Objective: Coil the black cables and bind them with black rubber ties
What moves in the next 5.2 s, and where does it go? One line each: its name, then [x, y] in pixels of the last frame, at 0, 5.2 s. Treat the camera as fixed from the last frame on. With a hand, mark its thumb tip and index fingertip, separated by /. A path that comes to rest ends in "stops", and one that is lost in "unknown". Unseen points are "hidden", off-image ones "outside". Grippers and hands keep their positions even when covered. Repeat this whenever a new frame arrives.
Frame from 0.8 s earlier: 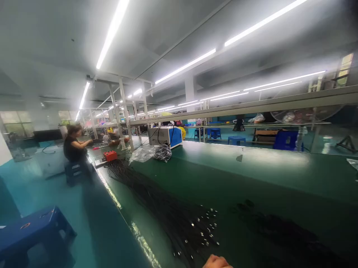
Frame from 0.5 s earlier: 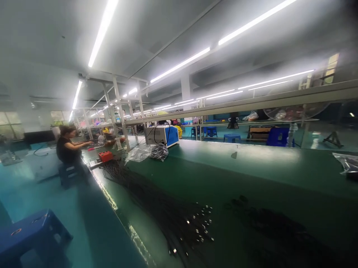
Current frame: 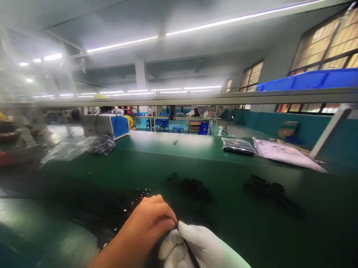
black cable: [187, 246] [188, 234]
right hand: [183, 222]/[168, 253] [185, 209]/[177, 205]

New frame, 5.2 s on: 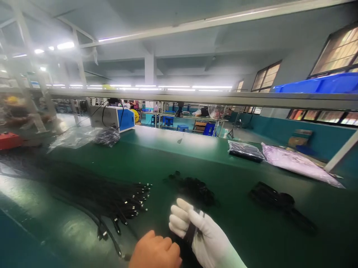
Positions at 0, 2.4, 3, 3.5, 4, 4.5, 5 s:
black cable: [190, 235] hidden [188, 256] [186, 245] [184, 236] stops

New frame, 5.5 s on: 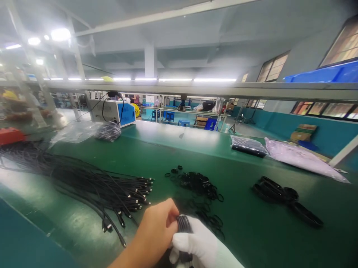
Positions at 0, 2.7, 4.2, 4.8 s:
black cable: [184, 235] [187, 223] [188, 216] [184, 220]
black rubber tie: hidden [190, 218] [185, 210] [184, 216]
left hand: [172, 221]/[178, 220] [179, 250]/[192, 212] [179, 201]/[184, 199] [182, 204]/[188, 197]

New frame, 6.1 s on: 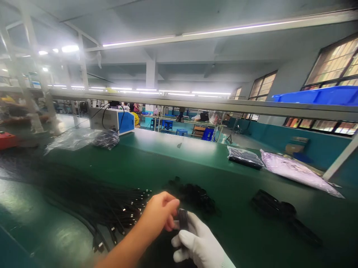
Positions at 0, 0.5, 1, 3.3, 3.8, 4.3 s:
black cable: [183, 223] [181, 228] [180, 230] hidden hidden hidden
left hand: [181, 207]/[179, 210] [180, 225]/[177, 231] [169, 221]/[182, 218] unknown
right hand: [178, 232]/[175, 214] [181, 242]/[173, 224] [177, 248]/[171, 225] [265, 199]/[270, 194] unknown

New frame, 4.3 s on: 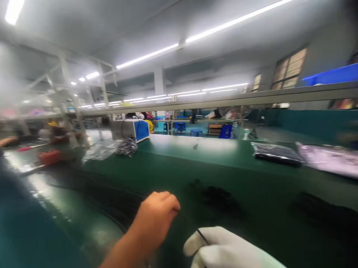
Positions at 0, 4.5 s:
black cable: [197, 230] [223, 247]
left hand: [175, 218]/[182, 222] [187, 257]/[192, 261]
right hand: [207, 249]/[195, 248] [220, 218]/[210, 210]

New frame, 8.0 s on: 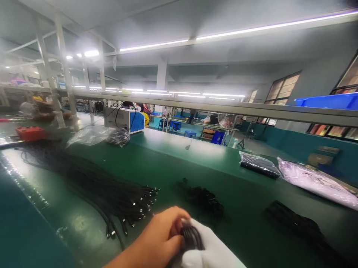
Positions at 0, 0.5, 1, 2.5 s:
black cable: [191, 241] [187, 245] [192, 243] [213, 228]
left hand: [178, 238]/[191, 227] [179, 235]/[183, 227] [181, 266]/[182, 261] [181, 226]/[177, 228]
right hand: [184, 262]/[176, 236] [179, 246]/[172, 243] [188, 225]/[186, 236] [200, 220]/[201, 215]

